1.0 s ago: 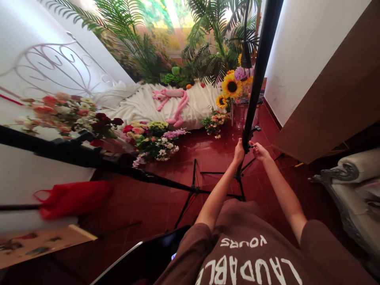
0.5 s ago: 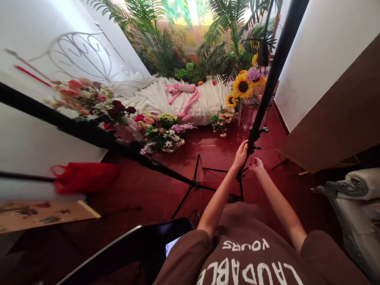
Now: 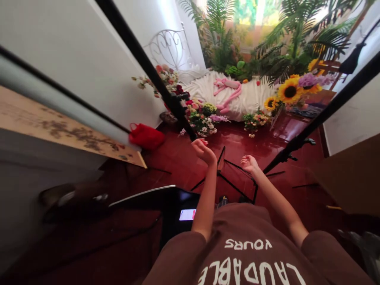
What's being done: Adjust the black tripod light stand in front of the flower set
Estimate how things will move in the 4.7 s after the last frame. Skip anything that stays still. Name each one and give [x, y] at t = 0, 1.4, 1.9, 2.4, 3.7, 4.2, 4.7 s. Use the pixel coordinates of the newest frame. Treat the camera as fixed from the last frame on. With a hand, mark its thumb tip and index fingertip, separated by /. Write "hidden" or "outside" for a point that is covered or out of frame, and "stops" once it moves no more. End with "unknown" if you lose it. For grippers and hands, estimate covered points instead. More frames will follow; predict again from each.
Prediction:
black tripod light stand: [175, 107] [177, 112] [182, 118] [184, 124] [188, 127] [184, 125] [184, 125]
left hand: [198, 140]/[203, 140] [184, 129]/[193, 132] [178, 131]/[190, 127] [176, 133]/[193, 133] [190, 132]/[191, 131] [224, 159]/[224, 157] [282, 152]/[284, 149]
right hand: [244, 156]/[248, 156] [175, 121]/[180, 111] [176, 128]/[183, 129] [193, 138]/[198, 135] [197, 142]/[202, 148] [239, 163]/[238, 166] [300, 163]/[295, 169]

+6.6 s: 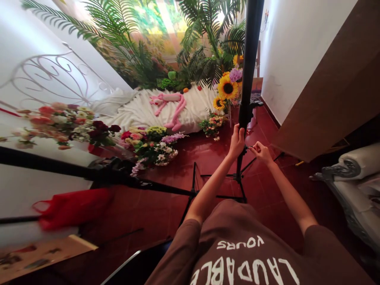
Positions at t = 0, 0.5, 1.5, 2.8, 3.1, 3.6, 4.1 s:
black tripod light stand: [245, 115] [242, 118] [245, 117] [216, 162] stops
black tripod light stand: [110, 177] [110, 177] [110, 177] [108, 171] [107, 171] [107, 170] [92, 166]
left hand: [242, 128]/[246, 128] [242, 129]/[246, 128] [216, 159]/[220, 159] [114, 187]/[130, 179] [113, 186]/[129, 179] [115, 185]/[129, 179] [90, 182]/[106, 177]

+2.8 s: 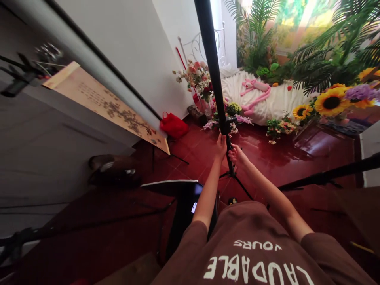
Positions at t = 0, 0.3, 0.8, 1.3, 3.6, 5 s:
black tripod light stand: [324, 177] [324, 177] [324, 177] [324, 177] [324, 177] outside
black tripod light stand: [223, 123] [222, 123] [222, 122] [221, 115] [217, 103] [217, 103]
left hand: [224, 135]/[228, 136] [224, 135]/[228, 136] [224, 134]/[228, 135] [223, 125]/[225, 127] [252, 170]/[254, 170] [353, 170]/[341, 175]
right hand: [231, 143]/[234, 150] [228, 143]/[233, 148] [231, 149]/[235, 148] [230, 149]/[236, 147] [300, 180]/[298, 181] [339, 184]/[336, 186]

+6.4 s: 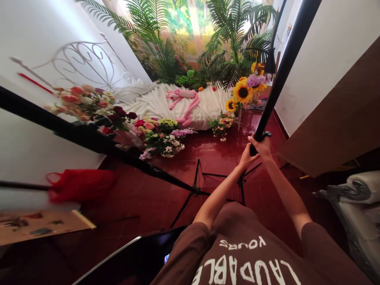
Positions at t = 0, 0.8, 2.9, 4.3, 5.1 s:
black tripod light stand: [260, 133] [259, 134] [243, 155] stops
black tripod light stand: [89, 138] [89, 138] [89, 138] [98, 139] [98, 143]
left hand: [261, 154]/[255, 145] [257, 153]/[254, 147] [116, 166]/[133, 160] [107, 163]/[139, 164] [111, 165]/[142, 166]
right hand: [249, 135]/[252, 136] [262, 155]/[263, 149] [230, 178]/[230, 177] [157, 179]/[161, 174] [68, 152]/[89, 146]

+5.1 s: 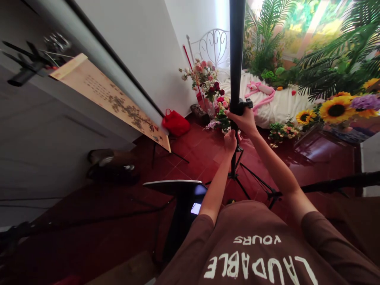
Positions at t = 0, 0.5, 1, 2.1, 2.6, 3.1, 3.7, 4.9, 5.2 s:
black tripod light stand: [330, 186] [330, 186] [330, 186] [330, 186] [330, 186] [330, 186] [373, 175] outside outside
black tripod light stand: [235, 111] [234, 120] [234, 123] [233, 124] [233, 126] [230, 128] stops
right hand: [226, 111]/[230, 111] [226, 128]/[231, 130] [235, 141]/[244, 135] [241, 146]/[239, 151] [259, 168]/[258, 169] [316, 203]/[318, 205] [349, 190]/[340, 191] [349, 198]/[347, 193] [355, 197]/[348, 193]

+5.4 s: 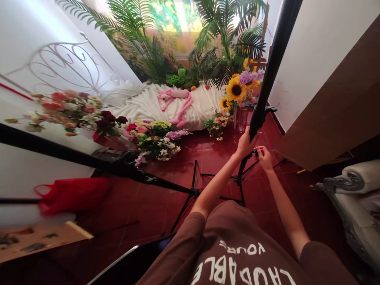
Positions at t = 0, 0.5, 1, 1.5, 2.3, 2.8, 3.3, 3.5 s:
black tripod light stand: [258, 119] [258, 120] [258, 120] [257, 120] [180, 175] stops
left hand: [260, 135]/[255, 131] [259, 136]/[255, 132] [252, 151]/[249, 142] [173, 171]/[176, 168] [131, 174]/[140, 172] [130, 175]/[140, 172] [131, 178]/[135, 174] [129, 179]/[131, 176]
right hand: [257, 148]/[256, 150] [256, 150]/[253, 149] [256, 152]/[255, 148] [255, 156]/[258, 155] [167, 176]/[168, 180] [139, 183]/[152, 183] [148, 185]/[150, 185] [145, 188]/[153, 183]

